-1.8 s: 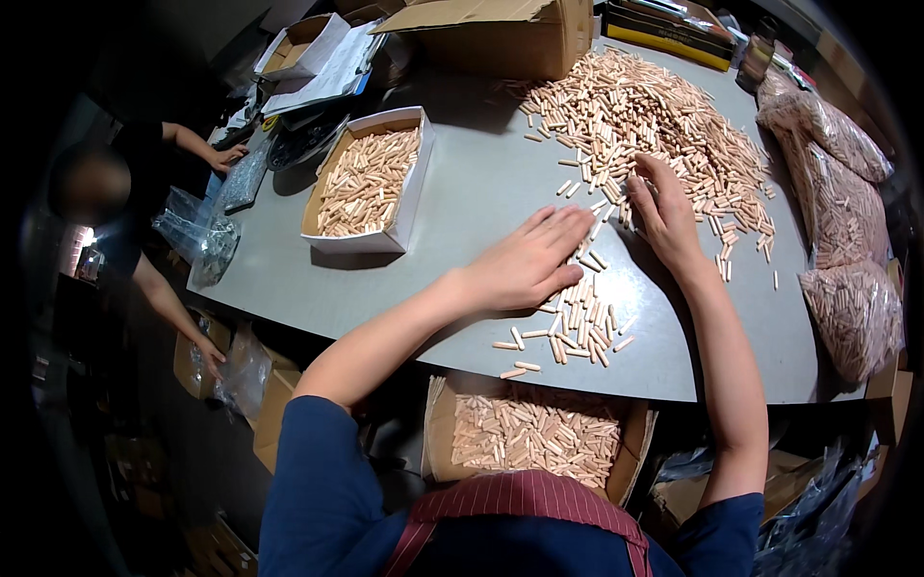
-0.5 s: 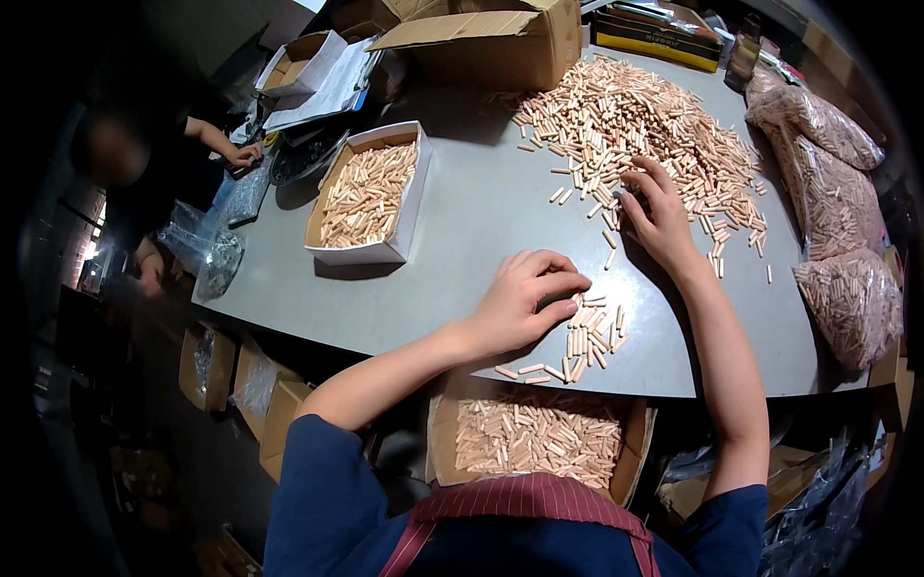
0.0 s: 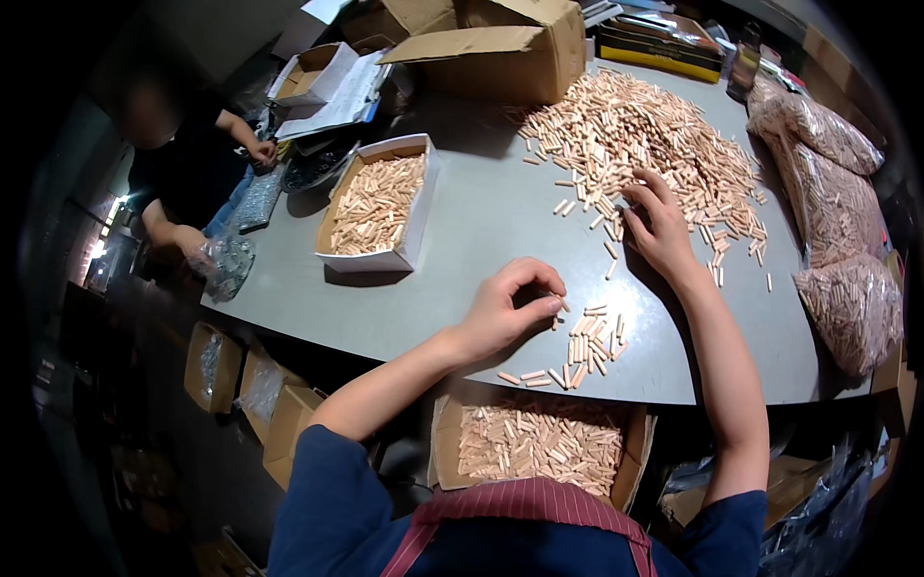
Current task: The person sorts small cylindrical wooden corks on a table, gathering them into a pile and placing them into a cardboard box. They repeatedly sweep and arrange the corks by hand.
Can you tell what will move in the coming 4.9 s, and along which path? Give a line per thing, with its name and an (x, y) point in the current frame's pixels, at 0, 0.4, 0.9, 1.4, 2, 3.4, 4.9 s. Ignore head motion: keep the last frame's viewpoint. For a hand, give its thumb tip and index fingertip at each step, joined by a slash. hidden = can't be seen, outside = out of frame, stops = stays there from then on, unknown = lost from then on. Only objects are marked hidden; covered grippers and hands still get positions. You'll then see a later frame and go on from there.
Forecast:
small bunch of wooden corks: (589, 343) (589, 343) (584, 358) (543, 434) hidden hidden hidden
bunch of wooden corks: hidden hidden hidden hidden (616, 190) (535, 265) (563, 281)
left hand: (554, 302)/(553, 293) (437, 227)/(441, 202) (613, 326)/(637, 323) (575, 414)/(587, 427) (594, 202)/(576, 154) (534, 356)/(525, 273) (552, 269)/(544, 260)
right hand: (628, 212)/(626, 192) (630, 209)/(628, 187) (628, 203)/(627, 196) (629, 205)/(628, 200) (663, 180)/(673, 158) (548, 316)/(541, 254) (586, 272)/(567, 249)

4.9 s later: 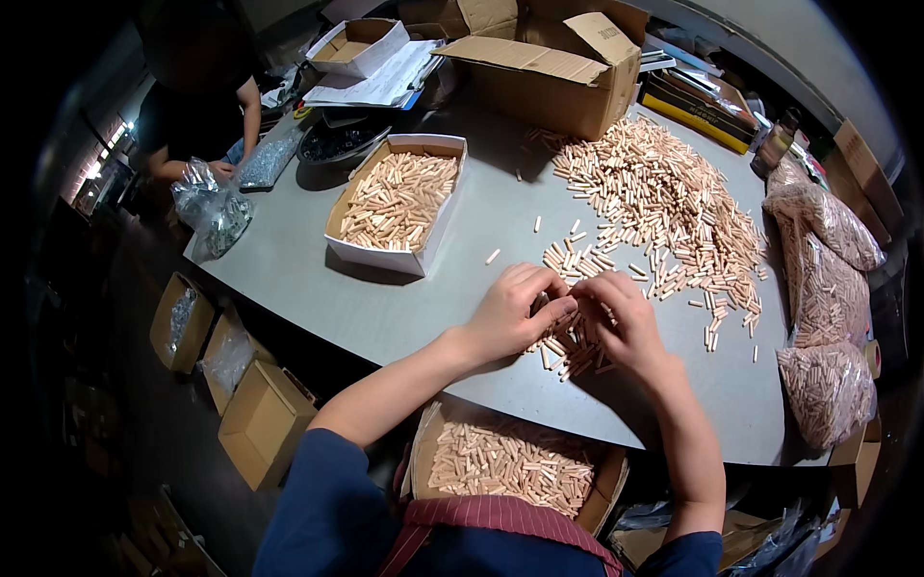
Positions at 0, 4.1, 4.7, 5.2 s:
left hand: (567, 304)/(559, 294) (357, 248)/(361, 238) (352, 243)/(359, 235) (358, 244)/(366, 236)

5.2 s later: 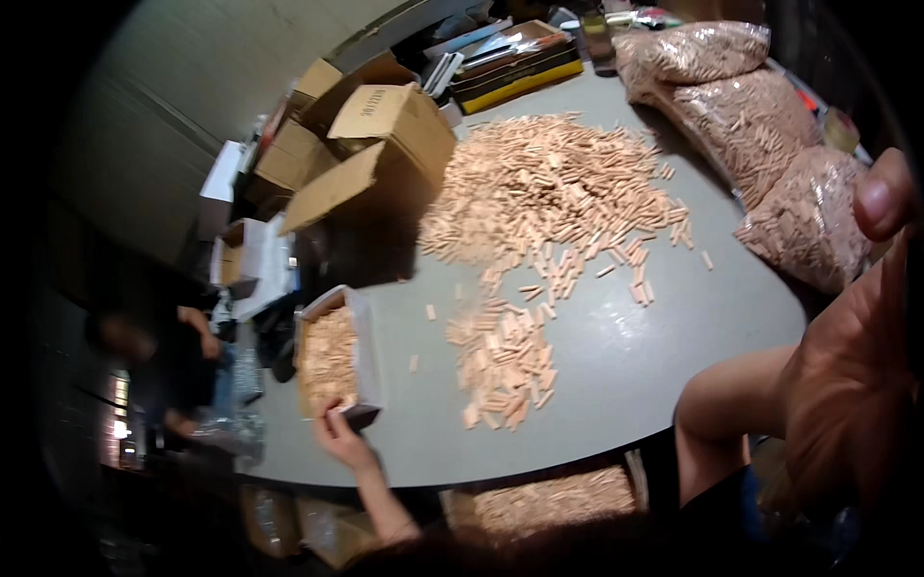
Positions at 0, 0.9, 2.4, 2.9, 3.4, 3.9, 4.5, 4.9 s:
left hand: (330, 413)/(333, 403) (332, 412)/(334, 404) (387, 411)/(388, 395) (546, 400)/(518, 340) (502, 439)/(464, 387) (487, 428)/(445, 389) (510, 429)/(481, 376) (526, 478)/(497, 421)

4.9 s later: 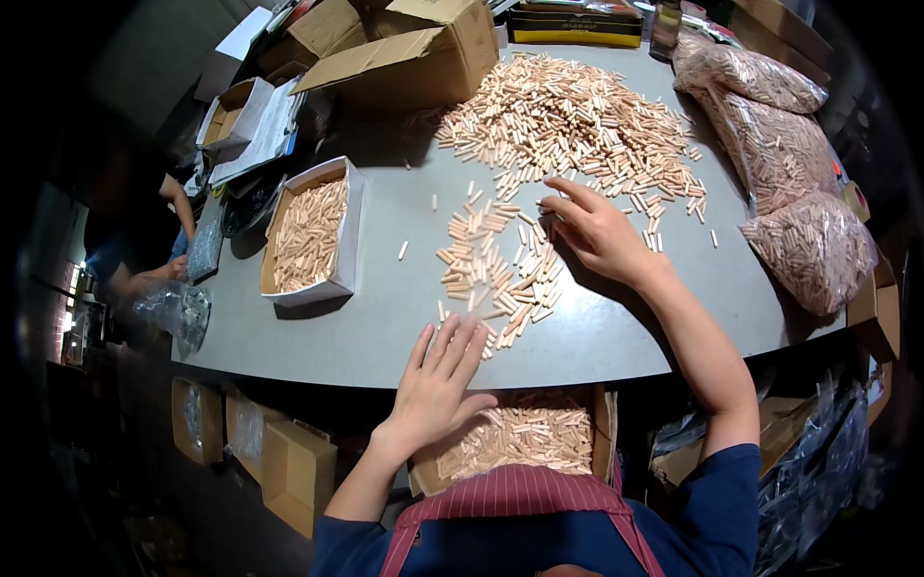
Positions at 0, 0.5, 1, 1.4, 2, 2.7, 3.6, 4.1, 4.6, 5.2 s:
left hand: (496, 401)/(481, 330) (450, 384)/(402, 312) (493, 375)/(455, 290) (486, 306)/(497, 271) (493, 285)/(489, 281) (495, 284)/(492, 274) (437, 343)/(447, 329) (489, 341)/(497, 330) (502, 319)/(506, 313) (322, 241)/(314, 227)
right hand: (561, 227)/(544, 201) (561, 223)/(551, 188) (560, 219)/(555, 168) (565, 217)/(553, 174) (569, 217)/(556, 190) (579, 213)/(568, 196) (585, 215)/(569, 201) (584, 215)/(569, 202) (583, 211)/(567, 201) (589, 208)/(567, 187)

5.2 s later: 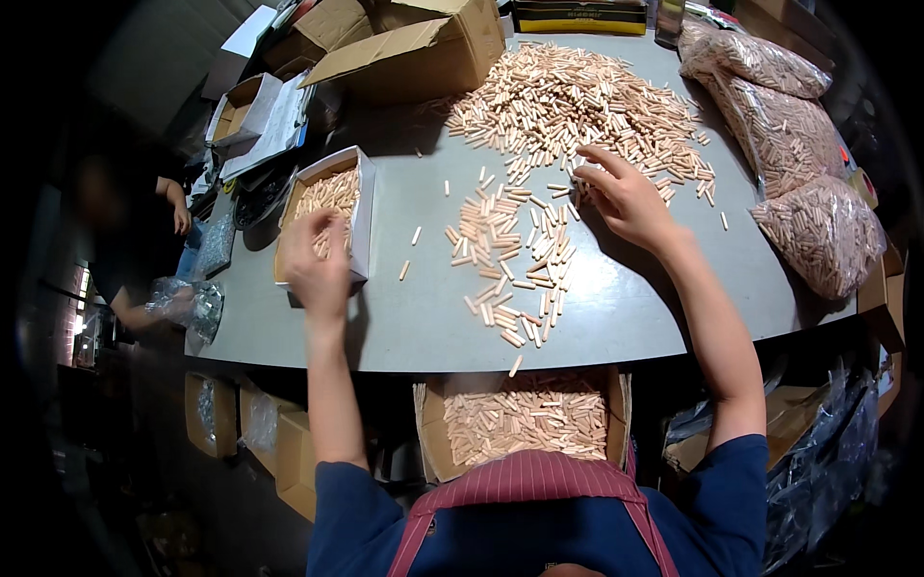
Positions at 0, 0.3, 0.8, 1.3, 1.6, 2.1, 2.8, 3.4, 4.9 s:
left hand: (337, 228)/(329, 214) (395, 277)/(397, 242) (480, 340)/(500, 300) (516, 358)/(537, 321) (508, 361)/(527, 327) (528, 328)/(519, 311) (313, 233)/(307, 223) (499, 311)/(515, 294) (491, 319)/(511, 295)

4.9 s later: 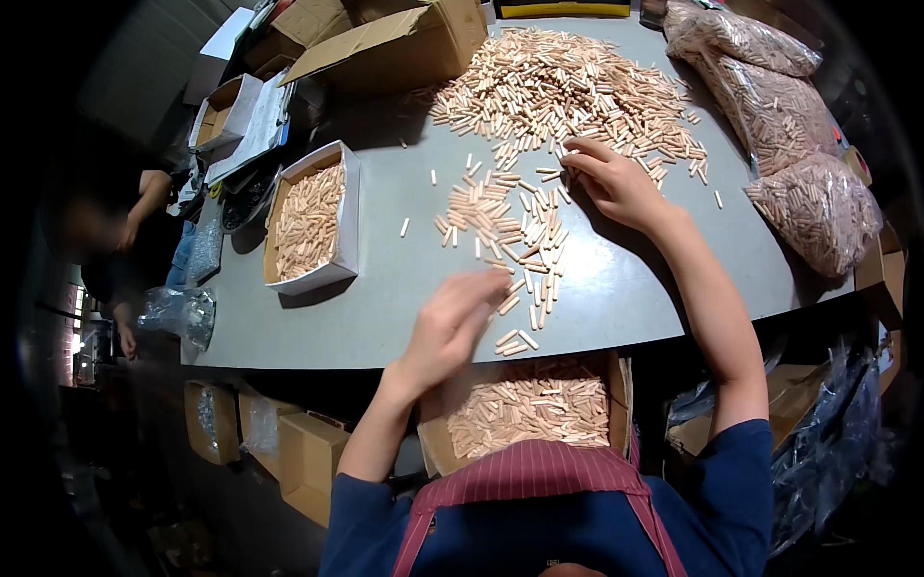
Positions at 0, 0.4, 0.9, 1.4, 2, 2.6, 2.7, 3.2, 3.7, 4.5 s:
left hand: (484, 309)/(504, 283) (482, 352)/(518, 328) (496, 368)/(524, 337) (514, 368)/(528, 327) (562, 350)/(543, 269) (458, 322)/(418, 271) (462, 320)/(424, 270) (484, 308)/(463, 263) (458, 265)/(454, 262) (501, 242)/(499, 236)
right hand: (586, 179)/(567, 161) (586, 180)/(569, 168) (582, 178)/(564, 166) (580, 183)/(562, 166) (572, 185)/(564, 165) (552, 216)/(534, 193) (558, 221)/(535, 204) (553, 234)/(540, 221) (540, 252)/(527, 241) (575, 215)/(565, 208)

